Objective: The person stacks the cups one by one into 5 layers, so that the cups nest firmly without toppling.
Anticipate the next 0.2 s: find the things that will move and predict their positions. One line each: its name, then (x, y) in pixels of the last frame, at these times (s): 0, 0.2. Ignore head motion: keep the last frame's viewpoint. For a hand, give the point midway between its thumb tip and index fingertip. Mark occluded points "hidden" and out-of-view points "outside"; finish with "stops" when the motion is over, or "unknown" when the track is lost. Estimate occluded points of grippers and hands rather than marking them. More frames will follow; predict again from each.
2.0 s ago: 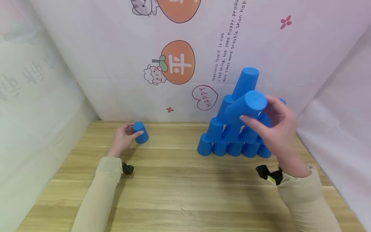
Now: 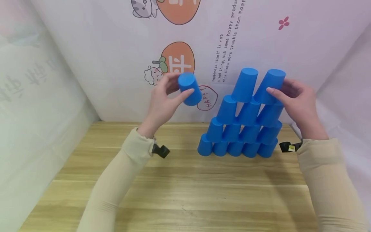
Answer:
blue plastic cup: (190, 89) (208, 73)
left hand: (191, 82) (207, 68)

